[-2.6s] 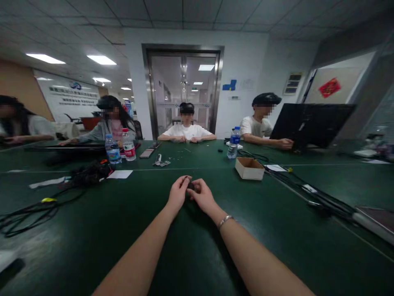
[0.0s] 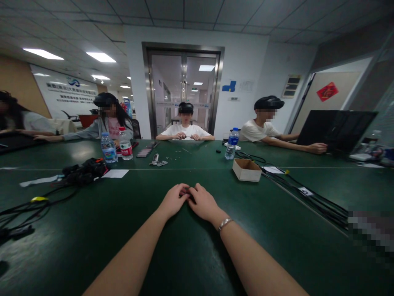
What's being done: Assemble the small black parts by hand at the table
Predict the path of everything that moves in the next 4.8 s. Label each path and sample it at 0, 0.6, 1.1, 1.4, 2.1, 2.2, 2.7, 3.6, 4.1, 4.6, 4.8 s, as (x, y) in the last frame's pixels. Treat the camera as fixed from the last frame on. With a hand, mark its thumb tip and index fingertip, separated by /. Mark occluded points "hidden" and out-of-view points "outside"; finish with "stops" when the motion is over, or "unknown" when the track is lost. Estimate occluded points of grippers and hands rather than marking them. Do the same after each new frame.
small black USB drive with metal tip: (188, 192) (197, 190) (193, 192) (193, 193) (193, 193) stops
left hand: (189, 195)/(191, 189) (184, 191)/(185, 188) (187, 193)/(185, 191) (188, 193)/(185, 191) (187, 191)/(186, 191) (187, 191)/(185, 193) (185, 186)/(182, 197) (186, 190)/(185, 188) (186, 192)/(185, 188) (186, 188)/(182, 195) (187, 191)/(184, 190)
right hand: (190, 199)/(188, 193) (196, 194)/(194, 188) (193, 196)/(190, 189) stops

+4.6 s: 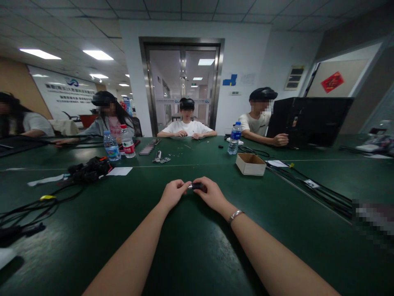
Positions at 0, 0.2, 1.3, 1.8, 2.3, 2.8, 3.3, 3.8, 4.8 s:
right hand: (196, 190)/(193, 184) (196, 190)/(193, 184) (196, 188)/(193, 184) (196, 189)/(193, 184) (195, 189)/(193, 184) (195, 189)/(193, 185) (196, 188)/(201, 169) (195, 189)/(194, 181) (196, 188)/(193, 183)

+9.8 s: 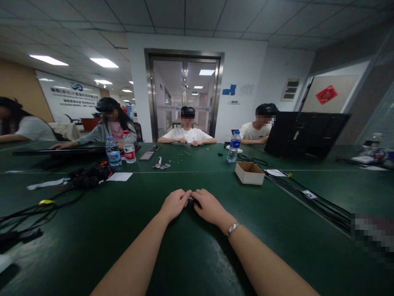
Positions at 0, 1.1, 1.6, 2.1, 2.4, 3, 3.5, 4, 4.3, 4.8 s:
small black USB drive with metal tip: (31, 236) hidden hidden (65, 222) (140, 206) (179, 205) (186, 187) (193, 188) stops
small black USB drive with metal tip: (193, 198) hidden hidden hidden hidden hidden (333, 221) stops
right hand: (196, 203)/(190, 200) (325, 215)/(325, 218) unknown

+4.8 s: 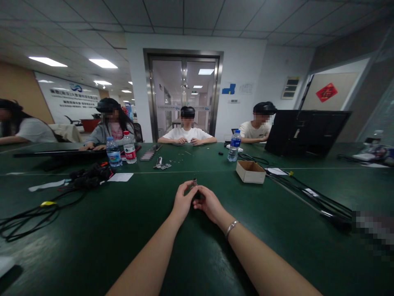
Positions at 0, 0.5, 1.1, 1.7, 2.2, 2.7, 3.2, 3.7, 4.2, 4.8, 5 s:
right hand: (197, 188)/(194, 189) (197, 185)/(196, 188) (193, 196)/(196, 190) (192, 197)/(196, 191) (193, 192)/(196, 191) (193, 191)/(195, 191) (193, 192)/(195, 190) (196, 188)/(197, 187) (197, 187)/(196, 188) (200, 183)/(199, 189) (200, 183)/(199, 190)

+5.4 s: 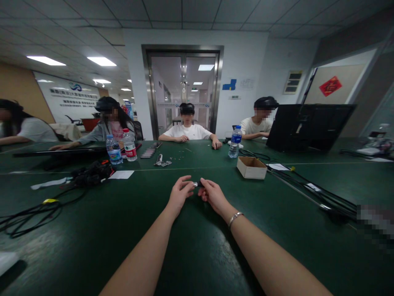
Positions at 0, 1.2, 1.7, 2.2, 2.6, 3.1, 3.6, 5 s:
left hand: (193, 182)/(191, 179) (196, 185)/(195, 189) (193, 181)/(195, 188) (193, 181)/(191, 183) (199, 189)/(194, 185) (198, 188)/(195, 187) (197, 191)/(194, 186) (194, 184)/(194, 192)
right hand: (200, 178)/(200, 185) (199, 180)/(198, 184) (199, 180)/(198, 184) (200, 180)/(198, 183) (199, 180)/(198, 183) (199, 180)/(198, 184) (199, 181)/(198, 184) (200, 187)/(199, 184)

